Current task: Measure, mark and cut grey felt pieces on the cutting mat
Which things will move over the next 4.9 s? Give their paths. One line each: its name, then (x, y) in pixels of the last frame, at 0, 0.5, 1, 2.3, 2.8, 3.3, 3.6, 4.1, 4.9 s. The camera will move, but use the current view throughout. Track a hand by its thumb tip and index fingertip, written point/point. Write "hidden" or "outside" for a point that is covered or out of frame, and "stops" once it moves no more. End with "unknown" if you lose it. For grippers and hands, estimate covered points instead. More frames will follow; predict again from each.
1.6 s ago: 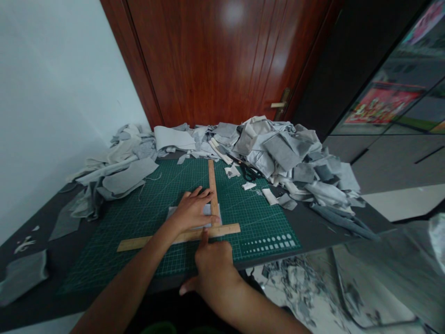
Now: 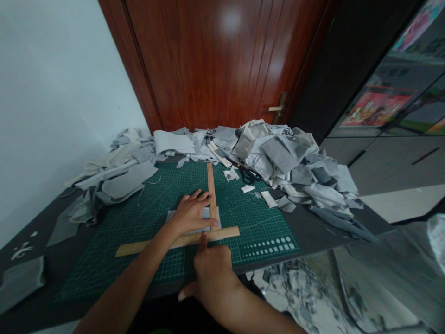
pink tailor's chalk: hidden hidden hidden hidden hidden (189, 333) (217, 228) (222, 207) (221, 208)
right hand: (180, 304)/(200, 242) (179, 305)/(201, 237) (182, 305)/(201, 238) (188, 311)/(205, 238) outside/(152, 320) outside/(185, 312) (209, 229)/(217, 226) (219, 203)/(222, 202) (221, 208)/(220, 210)

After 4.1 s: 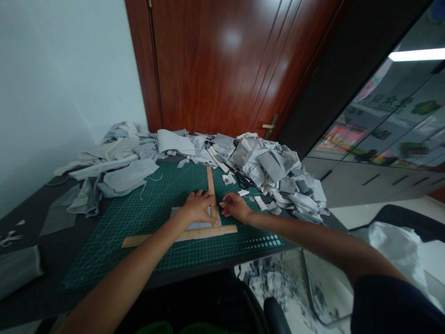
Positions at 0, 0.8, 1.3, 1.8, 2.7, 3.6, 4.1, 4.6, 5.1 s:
pink tailor's chalk: (222, 207) (220, 207) (219, 208) (219, 208) (220, 211) (224, 219) (223, 223) (223, 221) (220, 214)
right hand: (220, 203)/(222, 202) (220, 208)/(219, 209) (219, 208)/(218, 211) (219, 208)/(218, 210) (219, 212)/(219, 214) (225, 219)/(222, 221) (226, 223)/(218, 228) (223, 220)/(220, 226) (225, 212)/(219, 218)

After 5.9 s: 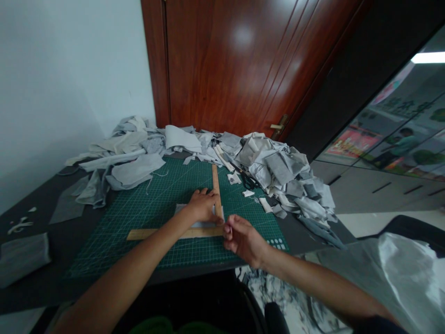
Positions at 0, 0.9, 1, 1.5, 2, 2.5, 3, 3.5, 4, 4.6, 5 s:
right hand: (227, 222)/(230, 225) (227, 241)/(217, 234) (227, 240)/(217, 234) (198, 263)/(196, 258) (205, 245)/(202, 240) (209, 249)/(199, 231) (210, 245)/(200, 240) (204, 241)/(198, 243) (205, 241)/(199, 239) stops

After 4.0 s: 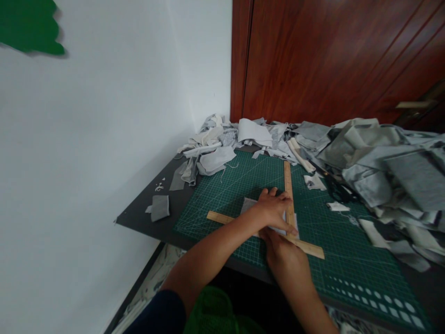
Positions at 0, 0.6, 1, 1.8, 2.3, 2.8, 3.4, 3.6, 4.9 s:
orange-brown wooden ruler: (289, 196) (290, 196) (291, 196) (291, 193) (283, 190) (262, 185) (253, 186) stops
left hand: (296, 234)/(293, 205) (296, 233)/(293, 205) (297, 234)/(295, 205) (295, 230)/(297, 200) (283, 223)/(287, 197) (259, 218)/(264, 192) (250, 218)/(256, 192) (249, 218)/(255, 192) (246, 221)/(252, 191)

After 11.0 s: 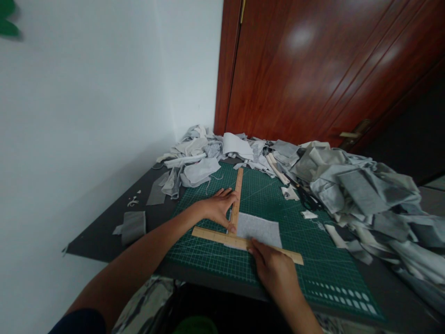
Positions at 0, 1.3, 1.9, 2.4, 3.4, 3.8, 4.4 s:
left hand: (235, 236)/(239, 201) (234, 233)/(239, 197) (233, 232)/(239, 200) (234, 233)/(239, 195) (234, 234)/(240, 195) (232, 234)/(242, 196) (229, 221)/(229, 214)

